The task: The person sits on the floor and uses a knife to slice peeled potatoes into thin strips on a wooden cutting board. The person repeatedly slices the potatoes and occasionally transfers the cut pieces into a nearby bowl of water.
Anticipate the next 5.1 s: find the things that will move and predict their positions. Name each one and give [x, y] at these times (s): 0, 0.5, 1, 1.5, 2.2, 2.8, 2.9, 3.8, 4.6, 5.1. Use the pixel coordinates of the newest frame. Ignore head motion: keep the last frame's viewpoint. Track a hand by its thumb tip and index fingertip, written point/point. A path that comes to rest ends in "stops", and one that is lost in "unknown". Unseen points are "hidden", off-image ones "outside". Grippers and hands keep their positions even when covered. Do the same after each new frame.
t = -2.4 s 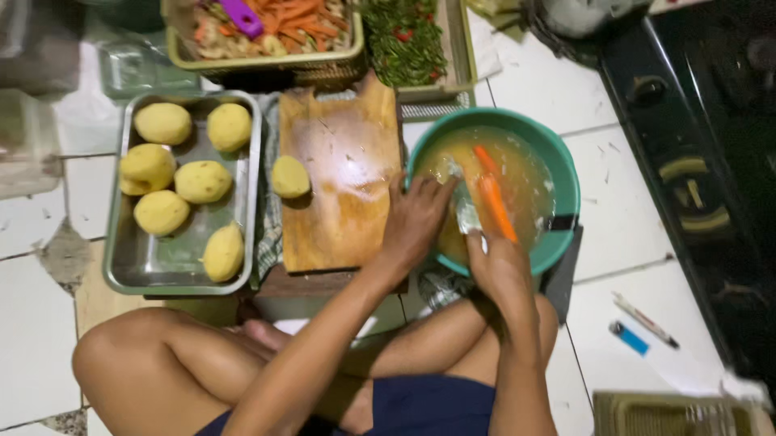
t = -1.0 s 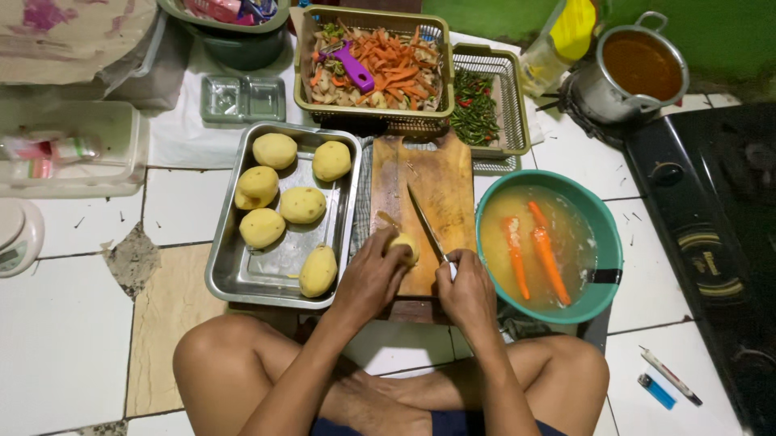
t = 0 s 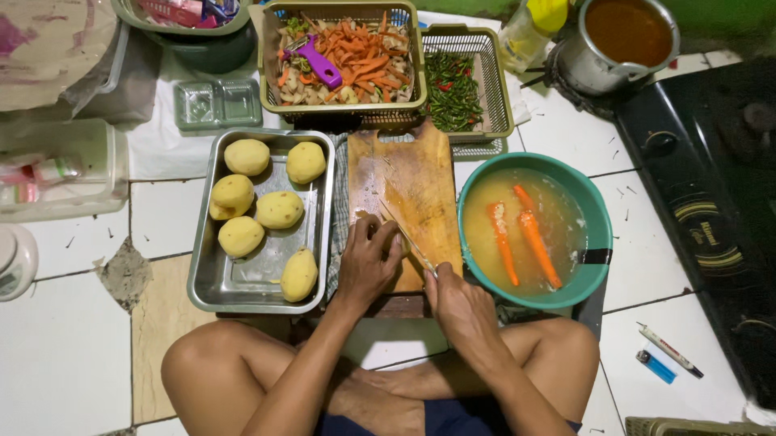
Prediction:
kitchen knife: [411, 243] [416, 240] [409, 234] [410, 249] [405, 240] [407, 245] [410, 243] [410, 238] [453, 238] [459, 237]
peeled potato chunk: [390, 242] [402, 241] [401, 243] [393, 244] [398, 244] [395, 247] [396, 247] [392, 247] [358, 237] [358, 237]
bunch of potato slices: hidden [420, 226] [420, 226] [420, 226] [420, 226] [420, 226] [420, 226] [420, 226] [425, 230] [425, 254]
left hand: [397, 239]/[396, 228] [396, 239]/[399, 233] [397, 239]/[398, 233] [395, 241]/[397, 231] [394, 242]/[396, 231] [393, 240]/[396, 232] [394, 242]/[395, 233] [407, 247]/[393, 226] [414, 239]/[421, 223] [422, 254]/[422, 252]
right hand: [425, 275]/[439, 285] [426, 264]/[440, 276] [418, 262]/[435, 272] [423, 276]/[438, 285] [414, 266]/[430, 275] [421, 271]/[435, 282] [417, 269]/[435, 277] [424, 266]/[434, 283] [458, 261]/[446, 281] [461, 265]/[455, 287]

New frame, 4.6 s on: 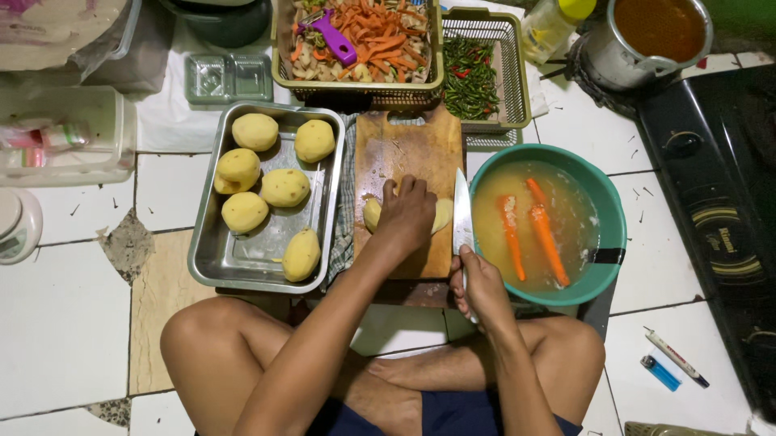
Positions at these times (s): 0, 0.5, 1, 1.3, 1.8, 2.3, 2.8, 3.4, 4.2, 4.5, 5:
kitchen knife: [462, 224] [468, 224] [446, 230] [444, 228] [451, 230] [450, 228] [448, 227] [447, 224] [443, 236] [435, 229] [437, 240]
bunch of potato slices: [434, 214] [434, 237] [428, 229] [425, 227] [420, 220] [420, 220] [415, 220] [420, 225] stops
left hand: [421, 224]/[429, 208] [429, 238]/[429, 236] [417, 241]/[423, 212] [437, 252]/[422, 212] [432, 234]/[427, 217] [424, 236]/[421, 207] [390, 223]/[399, 201] [432, 239]/[418, 212] [424, 245]/[420, 216] [421, 232]/[423, 220] [419, 233]/[424, 226]
right hand: [466, 248]/[452, 267] [469, 252]/[461, 275] [449, 258]/[462, 272] [446, 259]/[459, 271] [453, 255]/[463, 268] [452, 253]/[464, 270] [453, 253]/[463, 270] [450, 252]/[462, 265] [448, 261]/[462, 272] [443, 258]/[455, 270] [446, 266]/[461, 280]

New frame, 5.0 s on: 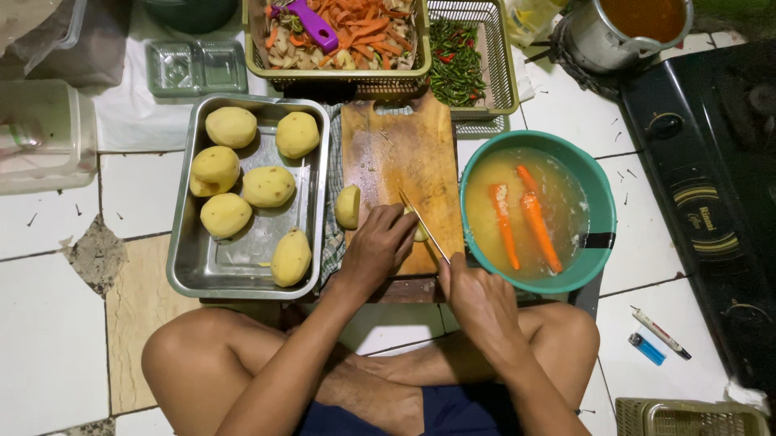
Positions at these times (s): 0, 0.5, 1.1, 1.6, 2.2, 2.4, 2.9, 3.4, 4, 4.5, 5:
kitchen knife: [430, 236] [429, 232] [422, 222] [422, 224] [433, 220] [429, 221] [418, 227] [424, 216] [426, 230] stops
left hand: [411, 229]/[416, 222] [413, 230]/[417, 222] [412, 230]/[417, 220] [413, 232]/[417, 222] [412, 233]/[417, 218] [423, 233]/[426, 217] [425, 237]/[428, 219] [408, 220]/[395, 195] [415, 232]/[415, 224] stops
right hand: [441, 263]/[456, 276] [438, 260]/[453, 272] [429, 250]/[445, 261] [430, 253]/[446, 265] [446, 246]/[457, 261] [440, 252]/[454, 260] [432, 259]/[449, 258] [439, 252]/[436, 279] [439, 262]/[455, 271] [437, 250]/[454, 259] [441, 255]/[457, 264]

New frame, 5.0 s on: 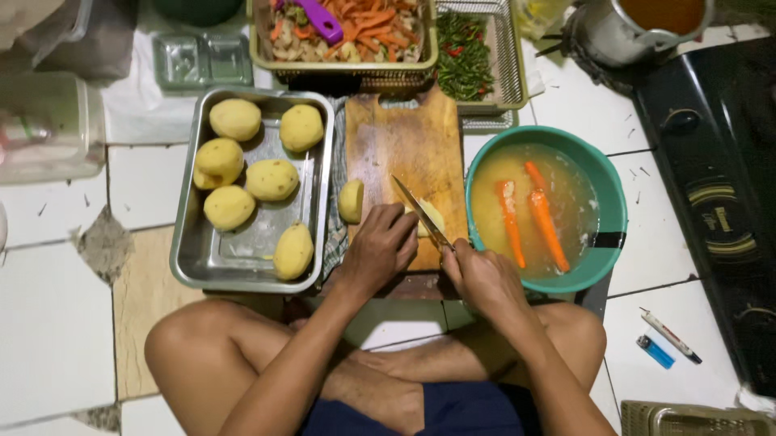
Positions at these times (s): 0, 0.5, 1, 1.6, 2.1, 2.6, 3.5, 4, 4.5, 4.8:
kitchen knife: [428, 220] [424, 223] [422, 222] [416, 217] [415, 210] [421, 217] [420, 216] [415, 220] [414, 225] [409, 213]
right hand: [445, 252]/[461, 261] [440, 255]/[461, 264] [437, 252]/[455, 264] [427, 246]/[442, 257] [425, 238]/[437, 249] [433, 242]/[444, 259] [434, 243]/[446, 253] [432, 251]/[449, 260] [425, 253]/[446, 265] [417, 239]/[435, 253]

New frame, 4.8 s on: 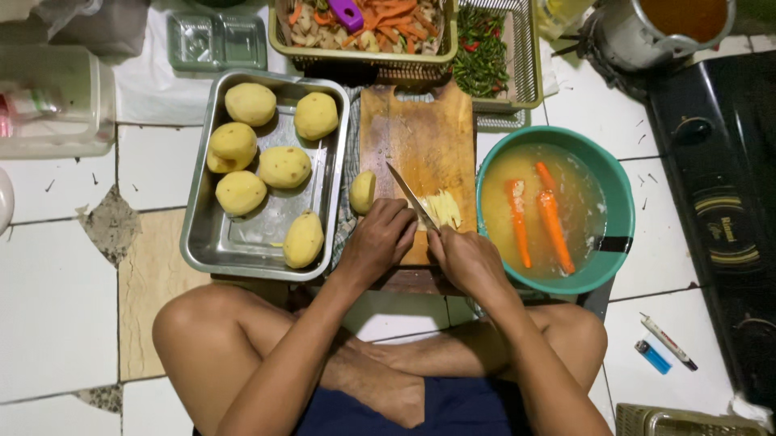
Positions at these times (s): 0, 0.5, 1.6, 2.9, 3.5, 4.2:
kitchen knife: [420, 208] [424, 213] [423, 219] [456, 214] [457, 200] [463, 208]
left hand: [415, 223]/[414, 217] [418, 229]/[417, 221] [431, 241]/[431, 229] [423, 235]/[433, 218] [438, 227]/[435, 208] [439, 238]/[439, 203]
right hand: [427, 235]/[443, 250] [439, 244]/[455, 255] [436, 250]/[456, 252] [459, 246]/[471, 258] [457, 235]/[465, 252] [463, 241]/[470, 255]

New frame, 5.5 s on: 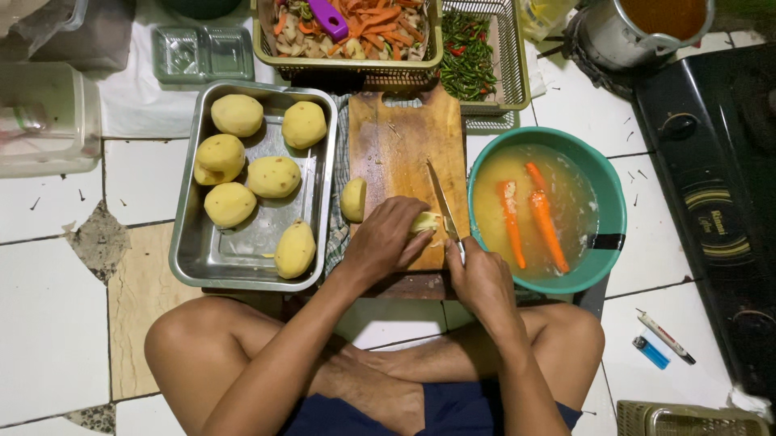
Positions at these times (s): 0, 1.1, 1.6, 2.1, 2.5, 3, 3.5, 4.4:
kitchen knife: [444, 210] [436, 214] [438, 213] [430, 216] [432, 218] [433, 228] [432, 217] [423, 217]
right hand: [450, 241]/[460, 255] [439, 245]/[452, 262] [443, 244]/[458, 262] [434, 249]/[449, 264] [436, 247]/[450, 263] [439, 261]/[456, 276] [439, 249]/[453, 262] [429, 249]/[444, 262]

